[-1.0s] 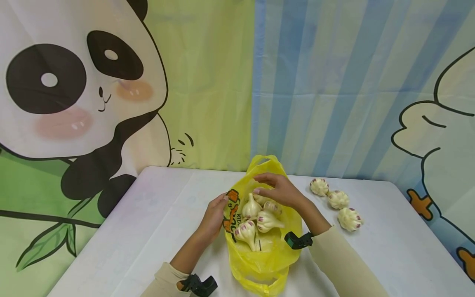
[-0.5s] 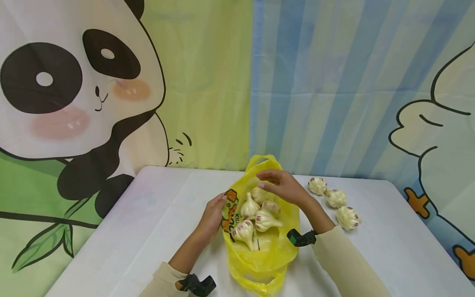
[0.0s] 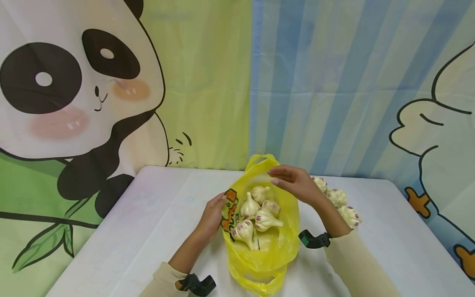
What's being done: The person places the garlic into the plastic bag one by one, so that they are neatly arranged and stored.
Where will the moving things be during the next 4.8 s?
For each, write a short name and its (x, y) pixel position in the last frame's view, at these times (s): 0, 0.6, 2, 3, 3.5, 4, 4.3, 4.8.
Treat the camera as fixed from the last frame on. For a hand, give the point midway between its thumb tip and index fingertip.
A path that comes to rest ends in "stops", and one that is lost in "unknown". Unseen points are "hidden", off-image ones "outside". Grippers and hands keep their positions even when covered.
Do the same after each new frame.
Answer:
right hand: (270, 177) (288, 177) (329, 191) (348, 202) (346, 208) (346, 212) (346, 214) (351, 209)

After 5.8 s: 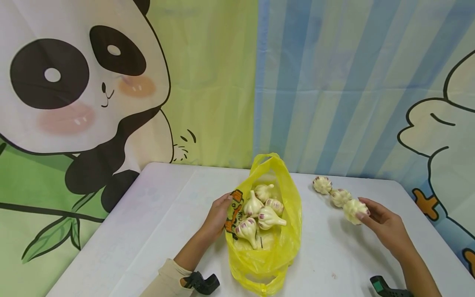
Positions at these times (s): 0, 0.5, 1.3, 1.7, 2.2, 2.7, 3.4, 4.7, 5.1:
garlic bulb: (355, 211) (352, 207) (342, 201) (336, 200) (332, 193) (320, 189) (312, 180) (272, 180) (257, 185)
right hand: (357, 206) (354, 201) (344, 196) (337, 195) (333, 188) (322, 184) (314, 175) (272, 177) (255, 182)

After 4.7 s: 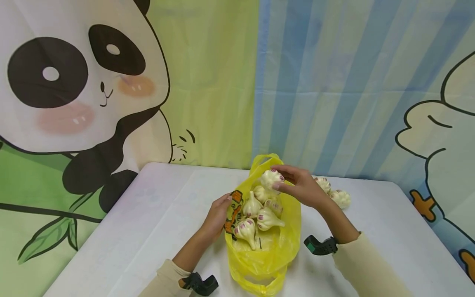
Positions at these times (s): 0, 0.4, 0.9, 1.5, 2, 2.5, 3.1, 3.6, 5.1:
garlic bulb: (272, 181) (257, 186) (255, 191) (251, 204) (250, 207) stops
right hand: (271, 177) (255, 182) (252, 187) (254, 189) (256, 193) (268, 184) (290, 179) (301, 180) (342, 187)

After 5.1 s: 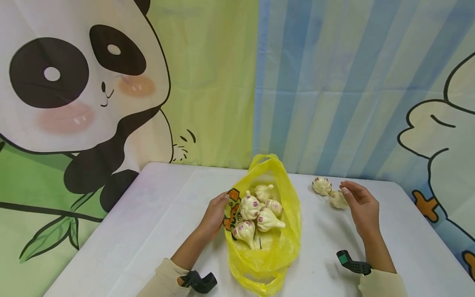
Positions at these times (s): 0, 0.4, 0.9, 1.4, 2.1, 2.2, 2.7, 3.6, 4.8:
garlic bulb: (338, 199) (338, 199) (338, 199) (338, 199) (338, 199) (338, 199) (343, 198) (349, 187) (330, 179)
right hand: (343, 187) (348, 188) (355, 189) (350, 194) (341, 196) (341, 197) (347, 195) (353, 184) (333, 176)

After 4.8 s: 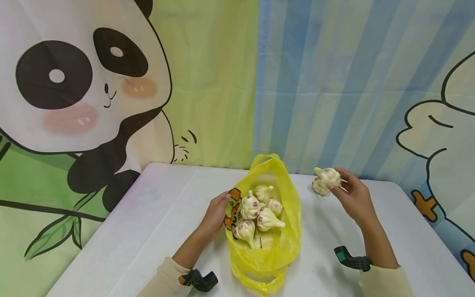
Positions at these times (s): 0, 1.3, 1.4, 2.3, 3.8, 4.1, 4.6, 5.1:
garlic bulb: (329, 178) (286, 168) (282, 169) (266, 182) (263, 193) stops
right hand: (332, 176) (287, 167) (283, 168) (266, 181) (276, 181) (281, 182) (295, 178) (311, 182)

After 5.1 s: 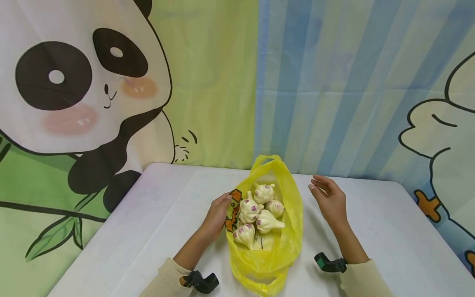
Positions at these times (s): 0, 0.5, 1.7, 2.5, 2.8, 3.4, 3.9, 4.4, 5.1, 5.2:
garlic bulb: (324, 185) (324, 185) (323, 185) (322, 185) (322, 184) (323, 185) (323, 183) (323, 177) (310, 173) (309, 172)
right hand: (312, 182) (329, 184) (332, 180) (326, 177) (324, 178) (325, 181) (326, 180) (326, 174) (310, 170) (308, 169)

